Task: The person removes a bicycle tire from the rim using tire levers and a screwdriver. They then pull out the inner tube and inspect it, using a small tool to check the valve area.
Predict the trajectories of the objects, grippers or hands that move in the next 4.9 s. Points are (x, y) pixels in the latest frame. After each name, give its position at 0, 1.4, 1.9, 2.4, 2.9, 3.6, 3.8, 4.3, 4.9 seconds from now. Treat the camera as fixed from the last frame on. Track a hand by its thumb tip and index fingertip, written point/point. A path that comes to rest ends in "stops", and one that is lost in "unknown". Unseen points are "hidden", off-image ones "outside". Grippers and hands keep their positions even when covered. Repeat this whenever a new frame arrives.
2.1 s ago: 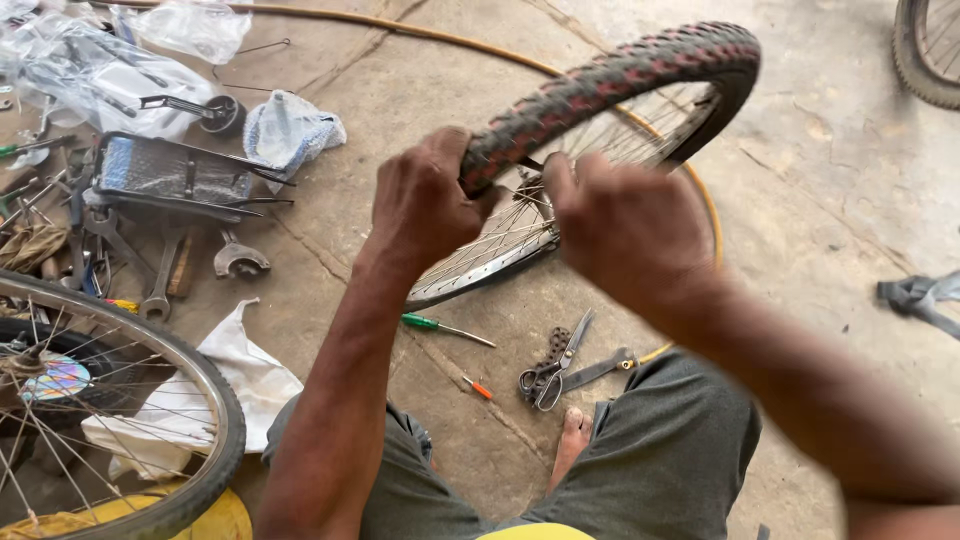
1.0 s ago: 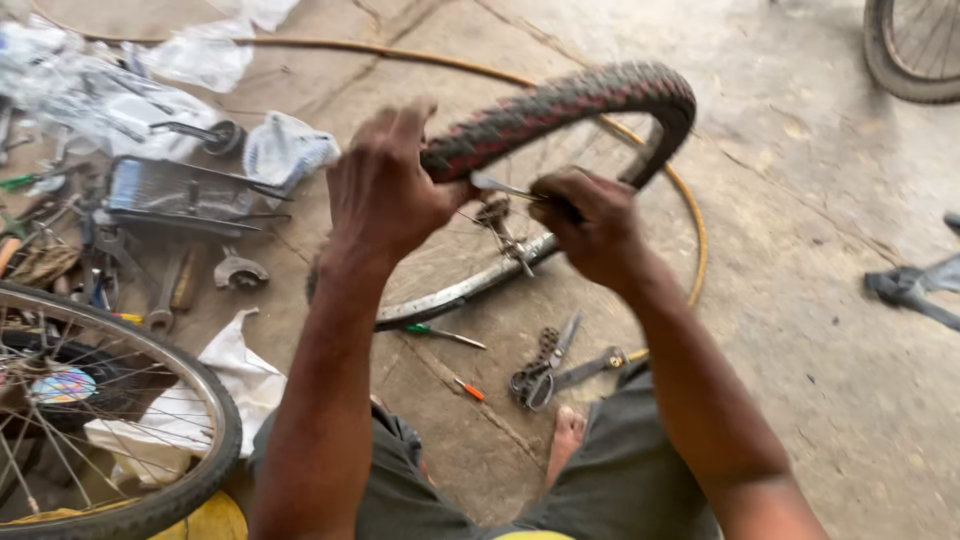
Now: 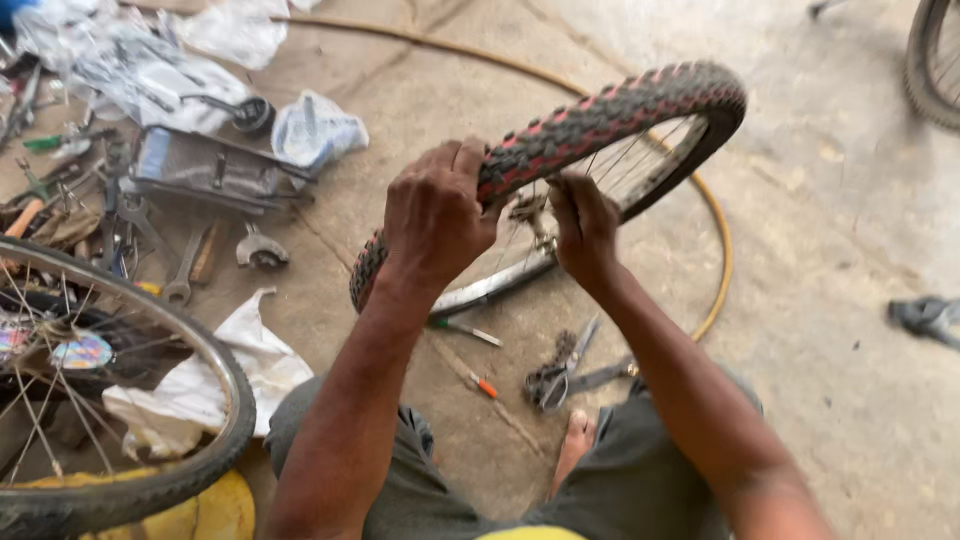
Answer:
bicycle wheel with red and black tire: (543, 195) (609, 179) (647, 201) (621, 213) (585, 217) (617, 235) (640, 225) (636, 214) (650, 202)
metal tire lever: (552, 180) hidden (594, 226) (627, 199) (621, 192) (707, 232) (703, 226) (663, 215) (584, 231)
left hand: (508, 188)/(479, 146) (595, 215)/(543, 191) (577, 232)/(539, 182) (516, 259)/(462, 235) (563, 239)/(500, 201) (605, 269)/(543, 240) (623, 268)/(570, 237) (622, 238)/(572, 210) (568, 234)/(502, 196)
right hand: (557, 189)/(557, 188) (689, 158)/(673, 162) (596, 229)/(599, 225) (628, 221)/(622, 210) (668, 191)/(659, 192) (748, 234)/(730, 230) (745, 225)/(726, 214) (699, 239)/(687, 221) (602, 260)/(593, 252)

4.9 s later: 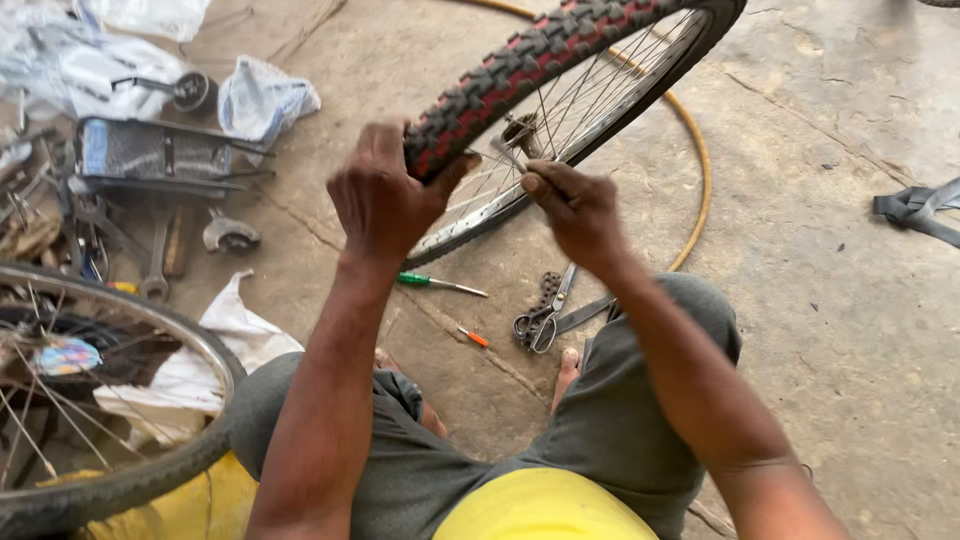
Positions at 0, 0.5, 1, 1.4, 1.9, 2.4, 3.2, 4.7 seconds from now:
bicycle wheel with red and black tire: (555, 112) (537, 110) (548, 104) (557, 102) (535, 106) (546, 105) (508, 97) (467, 75)
metal tire lever: (510, 158) (506, 118) (495, 141) (501, 157) (498, 129) (508, 125) (528, 118) hidden
left hand: (481, 156)/(412, 128) (495, 152)/(432, 129) (477, 144)/(440, 93) (472, 133)/(439, 89) (455, 142)/(421, 151) (478, 137)/(513, 174) (429, 121)/(438, 164) (369, 75)/(401, 118)
right hand: (530, 183)/(523, 178) (542, 95)/(566, 120) (518, 161)/(525, 163) (504, 169)/(507, 163) (515, 150)/(517, 152) (551, 127)/(539, 110) (524, 101)/(503, 127) outside

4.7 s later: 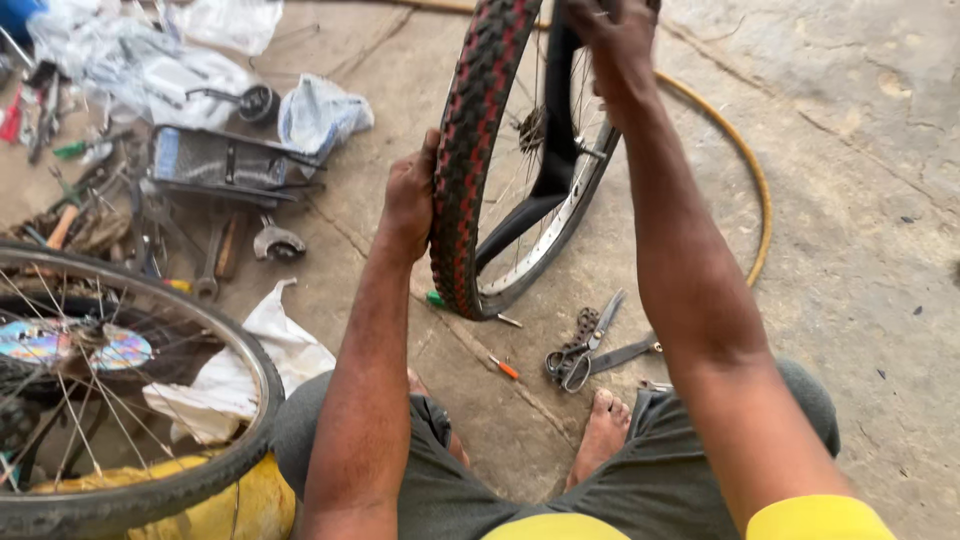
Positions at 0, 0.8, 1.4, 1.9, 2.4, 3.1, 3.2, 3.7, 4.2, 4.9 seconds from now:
bicycle wheel with red and black tire: (528, 135) (514, 132) (508, 154) (536, 162) (539, 164) (593, 150) (599, 148) (573, 125) (562, 128) (577, 178)
black inner tube: (555, 158) (592, 172) (571, 197) (600, 221) (650, 175) (698, 130) (694, 114) (643, 220) (672, 247) (671, 278)
metal tire lever: hidden hidden hidden hidden hidden (732, 63) (726, 51) (661, 182) (608, 288) (553, 292)
left hand: (430, 132)/(458, 172) (373, 130)/(386, 110) (432, 133)/(499, 142) (506, 157)/(555, 163) (521, 182)/(556, 191) (512, 232)/(528, 260) (522, 246)/(525, 269) (474, 199)/(494, 230) (474, 110)/(506, 149) (510, 154)/(528, 197)
right hand: outside (544, 224)/(544, 246) (554, 241)/(547, 247) (618, 215)/(618, 203) unknown

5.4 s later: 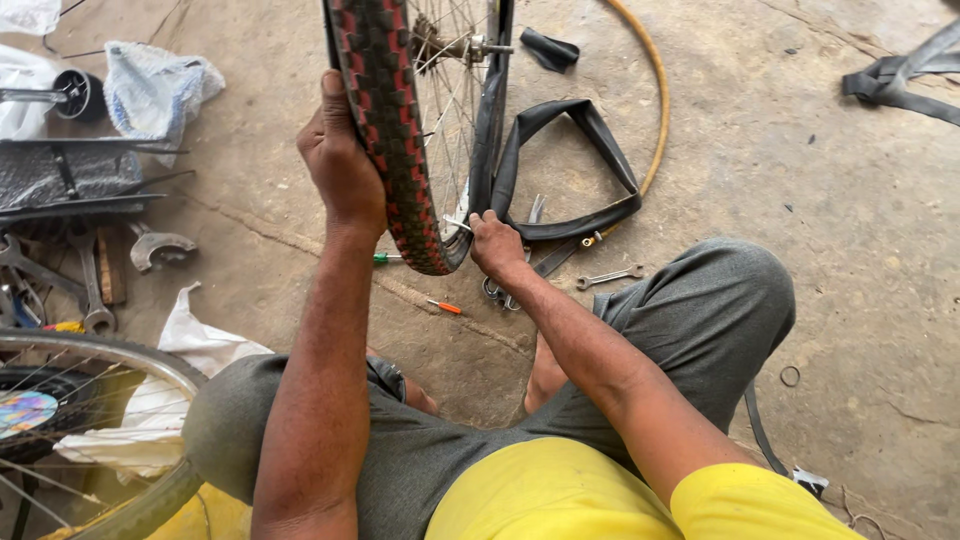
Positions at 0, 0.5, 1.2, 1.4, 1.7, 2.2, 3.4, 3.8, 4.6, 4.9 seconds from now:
bicycle wheel with red and black tire: (420, 83) (426, 93) (422, 73) (442, 61) (438, 50) (343, 69) (308, 108) (321, 108) (343, 114) (319, 80)
black inner tube: (547, 168) (552, 172) (471, 60) stops
metal tire lever: (458, 225) (469, 234) (559, 107) (633, 34) (606, 29) outside (374, 67) (407, 67) (445, 98) (412, 64)
left hand: (326, 85)/(378, 125) (334, 89)/(376, 140) (402, 86)/(340, 23) (572, 181)/(518, 119) (526, 97)/(465, 37) (385, 80)/outside (342, 53)/(238, 30) (366, 59)/(259, 35) (378, 69)/(283, 7) (394, 94)/(346, 83)
right hand: (476, 226)/(469, 213) (492, 242)/(484, 209) (577, 130)/(577, 123) (626, 73)/(629, 55) (611, 58)/(617, 34) outside (387, 79)/(387, 58) (412, 91)/(417, 58) (452, 136)/(449, 108) (440, 99)/(421, 93)

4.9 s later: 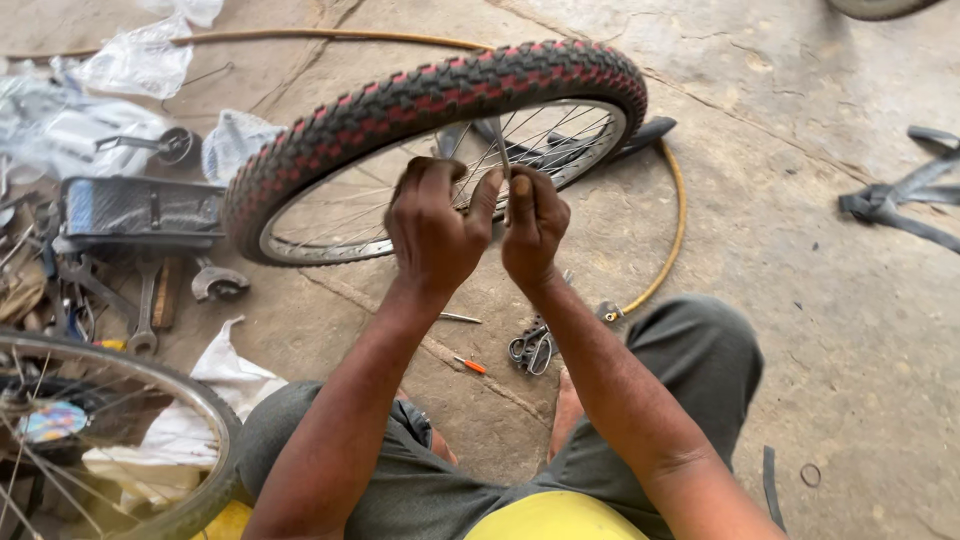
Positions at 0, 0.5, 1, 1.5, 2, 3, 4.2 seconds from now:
bicycle wheel with red and black tire: (438, 158) (394, 147) (375, 131) (370, 133) (380, 184) (390, 208) (364, 220)
metal tire lever: (501, 153) (434, 154) (396, 180) (391, 195) (409, 179) (433, 231) (361, 268)
green-handled screwdriver: (456, 316) (456, 316) (434, 304) (428, 280) (501, 323) (636, 212) (535, 142)
left hand: (492, 173)/(456, 162) (432, 151)/(386, 105) (376, 154)/(363, 121) (371, 154)/(369, 136) (409, 168)/(404, 157) (452, 194)/(440, 158) (414, 157)/(415, 151)
right hand: (519, 180)/(503, 175) (460, 203)/(443, 210) (440, 307)/(444, 290) (418, 270)/(423, 265) (495, 246)/(487, 258) (685, 265)/(672, 224) (564, 171)/(567, 144)

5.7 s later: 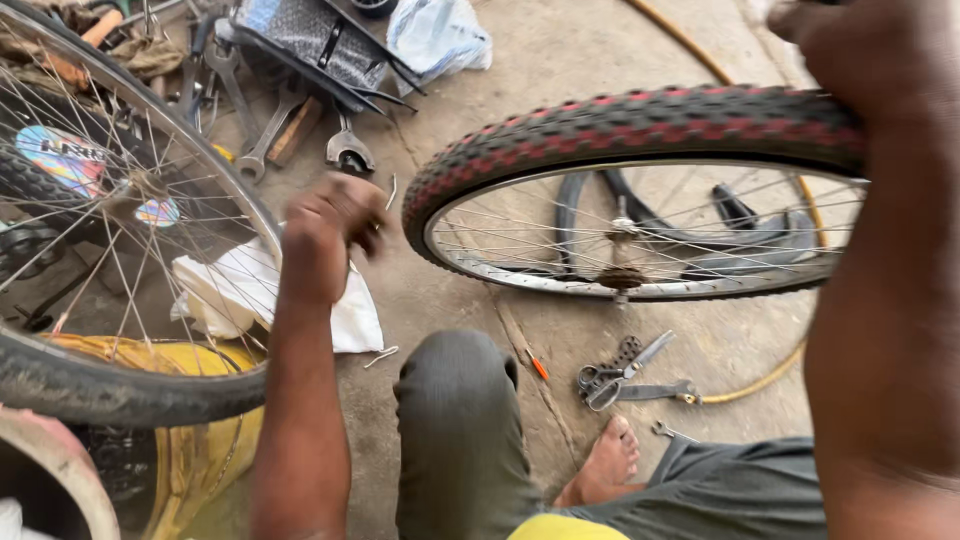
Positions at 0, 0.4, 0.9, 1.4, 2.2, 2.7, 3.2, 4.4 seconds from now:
bicycle wheel with red and black tire: (638, 198) (619, 172) (687, 190) (768, 346) (769, 327) (803, 316) (787, 303) (806, 348)
metal tire lever: (391, 192) (391, 192) (338, 61) (692, 213) (814, 335) (843, 241) (684, 349) (853, 346)
green-handled screwdriver: hidden outside (737, 12) (741, 183) (864, 359) (887, 305) (705, 357) (914, 384)
left hand: (371, 195)/(388, 202) (397, 218)/(381, 223) (310, 120)/(313, 129) (771, 211)/(710, 180) (786, 334)/(707, 243) (858, 338)/(781, 259) (820, 312)/(787, 218) (827, 349)/(840, 243)
right hand: (772, 13)/(799, 10) outside outside (892, 141)/(864, 121) (883, 410)/(872, 420) (928, 369)/(887, 377) (694, 377)/(699, 395) (896, 418)/(892, 372)

